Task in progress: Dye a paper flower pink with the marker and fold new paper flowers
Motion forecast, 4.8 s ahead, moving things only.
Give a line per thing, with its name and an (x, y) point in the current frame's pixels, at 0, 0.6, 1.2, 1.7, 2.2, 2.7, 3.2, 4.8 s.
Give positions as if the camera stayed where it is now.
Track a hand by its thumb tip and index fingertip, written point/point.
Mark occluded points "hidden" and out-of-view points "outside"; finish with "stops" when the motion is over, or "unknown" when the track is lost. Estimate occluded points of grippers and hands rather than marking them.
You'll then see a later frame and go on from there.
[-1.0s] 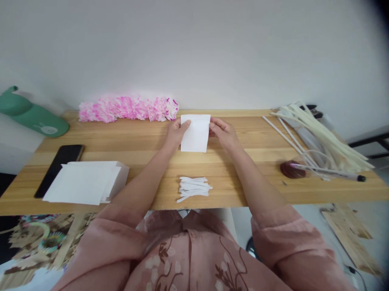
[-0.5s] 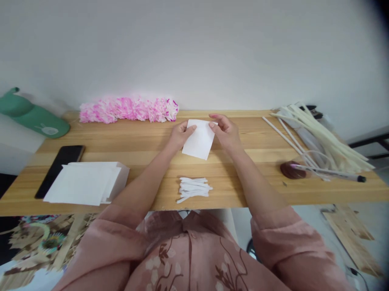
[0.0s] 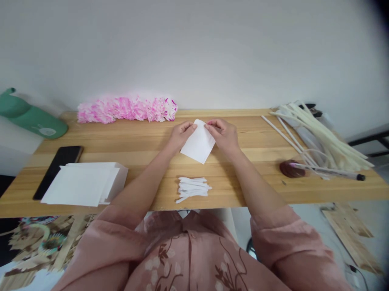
white paper sheet: (199, 141) (199, 141) (199, 141) (199, 142) (199, 141) (200, 142) (200, 136) (186, 125)
left hand: (198, 126)/(198, 128) (196, 123)/(195, 128) (197, 124)/(195, 129) (198, 124)/(196, 129) (197, 124)/(195, 129) (198, 123)/(196, 130) (198, 124)/(194, 127) (181, 116)/(181, 117)
right hand: (206, 126)/(206, 127) (208, 124)/(209, 125) (207, 125)/(209, 124) (207, 125)/(208, 124) (207, 125)/(207, 126) (207, 126)/(208, 126) (222, 114)/(216, 108) (242, 169)/(236, 174)

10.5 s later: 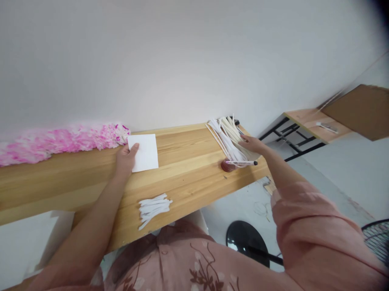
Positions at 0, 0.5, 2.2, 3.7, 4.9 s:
right hand: (239, 142)/(240, 136) (239, 132)/(236, 129) (224, 146)/(233, 132) (189, 174)/(186, 158) unknown

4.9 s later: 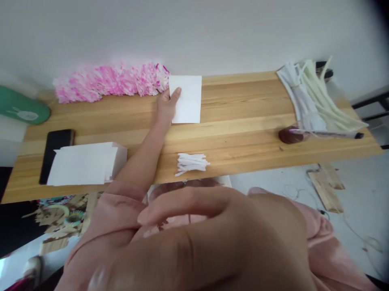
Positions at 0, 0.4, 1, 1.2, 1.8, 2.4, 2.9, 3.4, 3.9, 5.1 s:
left hand: (180, 88)/(180, 90) (180, 87)/(182, 90) (183, 89)/(183, 94) (184, 89)/(184, 95) (186, 91)/(185, 95) (187, 92)/(185, 97) (183, 89)/(183, 94) (183, 89)/(183, 95) (184, 89)/(184, 96) (187, 90)/(186, 93)

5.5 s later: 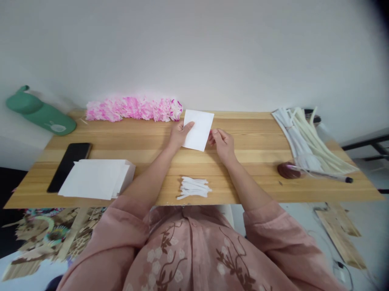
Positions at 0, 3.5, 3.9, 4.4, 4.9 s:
right hand: (213, 129)/(209, 137) (258, 145)/(239, 147) (202, 134)/(201, 136) (207, 132)/(207, 138) (206, 129)/(204, 132)

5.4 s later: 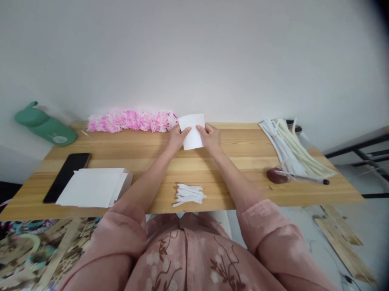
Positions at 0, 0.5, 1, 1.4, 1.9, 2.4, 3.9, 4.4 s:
white paper sheet: (192, 132) (195, 131) (195, 137) (195, 139) (195, 141) stops
right hand: (197, 127)/(204, 136) (211, 125)/(205, 130) (206, 128)/(203, 131) (206, 127)/(204, 126) (207, 129)/(206, 128) (206, 132)/(205, 130) stops

